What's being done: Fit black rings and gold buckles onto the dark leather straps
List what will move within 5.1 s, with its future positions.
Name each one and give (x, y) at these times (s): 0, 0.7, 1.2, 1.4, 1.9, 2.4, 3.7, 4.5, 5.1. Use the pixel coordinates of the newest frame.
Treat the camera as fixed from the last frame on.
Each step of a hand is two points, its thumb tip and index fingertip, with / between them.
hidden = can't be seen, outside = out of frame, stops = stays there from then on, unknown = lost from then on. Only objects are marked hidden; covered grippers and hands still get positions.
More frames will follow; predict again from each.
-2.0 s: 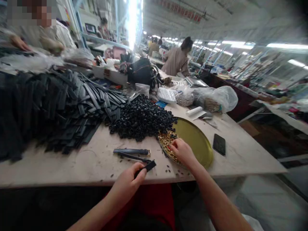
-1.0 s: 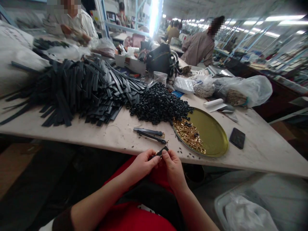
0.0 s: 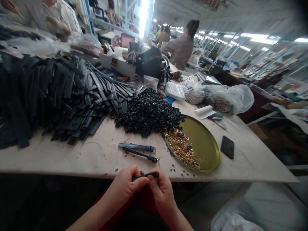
dark leather strap: (147, 175) (141, 173) (141, 175) (140, 172) (134, 163) (139, 158) (135, 183) (138, 200) (140, 206)
gold buckle: (142, 174) hidden hidden hidden hidden hidden (134, 180) (156, 189) hidden
black ring: hidden hidden hidden hidden (159, 134) (147, 154) (143, 184) (143, 199) (144, 205)
left hand: (147, 178)/(139, 180) (143, 174)/(141, 180) (143, 178)/(140, 184) (141, 174)/(139, 180) (135, 163)/(134, 170) (141, 160)/(141, 165) (142, 183)/(138, 178) (143, 213)/(140, 203) (139, 212)/(145, 203)
right hand: (149, 178)/(148, 184) (171, 138)/(171, 141) (165, 136)/(165, 136) (163, 136)/(162, 136) (160, 136)/(159, 138) (149, 156)/(151, 153) (144, 185)/(140, 180) (147, 192)/(153, 186) (145, 205)/(141, 206)

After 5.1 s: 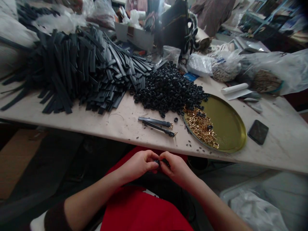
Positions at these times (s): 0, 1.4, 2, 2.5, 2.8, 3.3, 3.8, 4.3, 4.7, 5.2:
dark leather strap: (157, 162) (158, 157) (159, 143) (154, 136) (158, 136) (157, 130) (147, 130) stops
gold buckle: hidden hidden hidden (173, 134) (171, 134) (168, 134) stops
dark leather strap: hidden hidden hidden hidden hidden hidden (110, 104) (133, 152) (151, 144) (149, 148)
left hand: (157, 166)/(161, 162) (157, 162)/(153, 168) (158, 140)/(155, 148) (152, 136)/(150, 143) (157, 136)/(152, 142) (160, 133)/(156, 132) (108, 109)/(109, 111) (100, 147)/(117, 144) (156, 128)/(159, 134) (157, 131)/(162, 130)
right hand: (161, 163)/(158, 163) (163, 158)/(160, 155) (163, 139)/(162, 138) (160, 134)/(159, 132) (162, 134)/(160, 133) (164, 131)/(164, 128) (166, 139)/(166, 134) (149, 168)/(143, 154) (158, 139)/(154, 145) (175, 117)/(173, 118)

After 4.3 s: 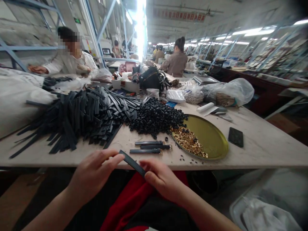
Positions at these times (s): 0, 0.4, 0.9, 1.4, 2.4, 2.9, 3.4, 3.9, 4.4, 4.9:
dark leather strap: (133, 164) (148, 161) (147, 165) (156, 158) (157, 149) (158, 146) (160, 158) (162, 170) (160, 169) (161, 160)
black ring: (167, 139) (167, 139) (166, 137) (161, 154) hidden hidden hidden hidden hidden hidden
gold buckle: hidden hidden hidden hidden (180, 132) (163, 147) (164, 162) (158, 170) (157, 167) (158, 159)
left hand: (111, 162)/(122, 159) (150, 146)/(153, 152) (151, 149)/(155, 149) (156, 160)/(157, 168) (156, 149)/(155, 159) (162, 148)/(162, 150) (161, 162)/(162, 167) (161, 175)/(160, 178) (158, 170)/(157, 175) (161, 162)/(157, 164)
right hand: (145, 173)/(141, 167) (152, 155)/(151, 162) (165, 136)/(164, 138) (162, 155)/(159, 154) (181, 134)/(182, 133) (161, 147)/(162, 149) (166, 163)/(166, 160) (161, 173)/(163, 174) (161, 171)/(159, 171) (160, 160)/(161, 164)

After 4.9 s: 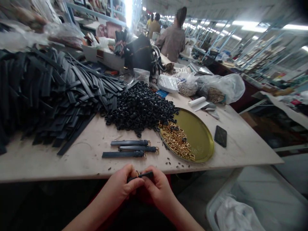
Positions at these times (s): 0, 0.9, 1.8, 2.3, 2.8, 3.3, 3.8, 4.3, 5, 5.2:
dark leather strap: (142, 176) (136, 156) (140, 188) (135, 189) (135, 197) (138, 206) (138, 205) (141, 201) (127, 147) (127, 146)
gold buckle: (138, 174) hidden (135, 185) (139, 190) (144, 194) (154, 196) (154, 196) (154, 195) (150, 164) (150, 158)
black ring: hidden (146, 147) (141, 198) (139, 196) (138, 206) (139, 215) (143, 211) hidden hidden hidden
dark leather strap: (76, 135) (76, 135) (76, 135) (76, 135) (76, 135) (76, 135) (76, 135) (76, 135) (76, 135) (77, 126)
left hand: (143, 179)/(136, 181) (135, 163)/(136, 170) (136, 200)/(136, 188) (135, 193)/(130, 191) (137, 206)/(135, 200) (137, 229)/(138, 220) (138, 226)/(137, 218) (140, 212)/(143, 202) (106, 132)/(107, 130) (81, 132)/(80, 134)
right hand: (142, 180)/(142, 182) (148, 148)/(148, 147) (149, 190)/(143, 197) (138, 198)/(132, 194) (138, 214)/(142, 205) (142, 211)/(142, 203) (139, 218)/(140, 212) (144, 201)/(140, 202) (141, 146)/(141, 141) (141, 148)/(142, 142)

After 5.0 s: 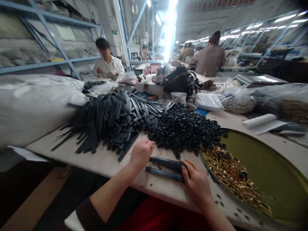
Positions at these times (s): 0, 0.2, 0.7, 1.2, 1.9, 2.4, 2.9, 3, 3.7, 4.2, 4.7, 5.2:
gold buckle: (194, 192) (193, 183) (190, 166) stops
dark leather strap: (128, 147) (132, 138) (146, 159) (171, 230) (169, 210) (180, 196) (193, 225) (199, 219) (189, 189) (180, 191) (187, 224) (187, 213)
black ring: hidden hidden hidden hidden (192, 161) (191, 187) (193, 220) (192, 219) hidden hidden hidden hidden
gold buckle: hidden hidden hidden hidden hidden hidden hidden hidden (237, 169) (191, 204) (182, 222) (181, 216)
left hand: (152, 146)/(152, 145) (135, 144)/(133, 145) (143, 168)/(142, 169) (184, 209)/(177, 203) (179, 196)/(175, 192) (182, 199)/(184, 204) outside/(196, 220) (194, 227)/(192, 200) (188, 193)/(185, 200) (188, 204)/(187, 200) outside (183, 217)/(179, 223)
right hand: (182, 167)/(182, 160) (183, 168)/(183, 161) (221, 167)/(215, 160) (207, 157)/(207, 157) (194, 158)/(193, 156) (194, 193)/(191, 183) (195, 230)/(193, 216) (193, 224)/(192, 205) (238, 170)/(239, 172) (188, 211)/(188, 202) (186, 228)/(185, 214) (187, 217)/(184, 218)

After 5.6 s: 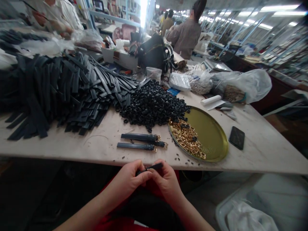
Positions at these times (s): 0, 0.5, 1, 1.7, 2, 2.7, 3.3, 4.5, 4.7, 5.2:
dark leather strap: (151, 168) (146, 149) (144, 155) (145, 177) (142, 176) (145, 177) (147, 194) (148, 155) (133, 143) (133, 142)
gold buckle: (146, 169) hidden hidden (140, 176) (141, 170) (157, 171) (160, 185) hidden hidden hidden
black ring: hidden (159, 122) (152, 151) (149, 177) (147, 177) (147, 178) (150, 194) hidden hidden hidden
left hand: (151, 173)/(143, 179) (145, 151)/(146, 155) (147, 157)/(147, 161) (143, 179)/(142, 171) (145, 174)/(141, 169) (147, 182)/(150, 174) (147, 201)/(151, 185) (149, 159)/(147, 161) (123, 128)/(123, 127) (87, 120)/(86, 121)
right hand: (150, 172)/(153, 174) (160, 124)/(159, 125) (156, 151)/(157, 153) (158, 169)/(151, 172) (147, 177)/(145, 175) (150, 177)/(151, 174) (153, 189)/(153, 188) (151, 155)/(150, 155) (146, 142)/(148, 136) (149, 147)/(148, 141)

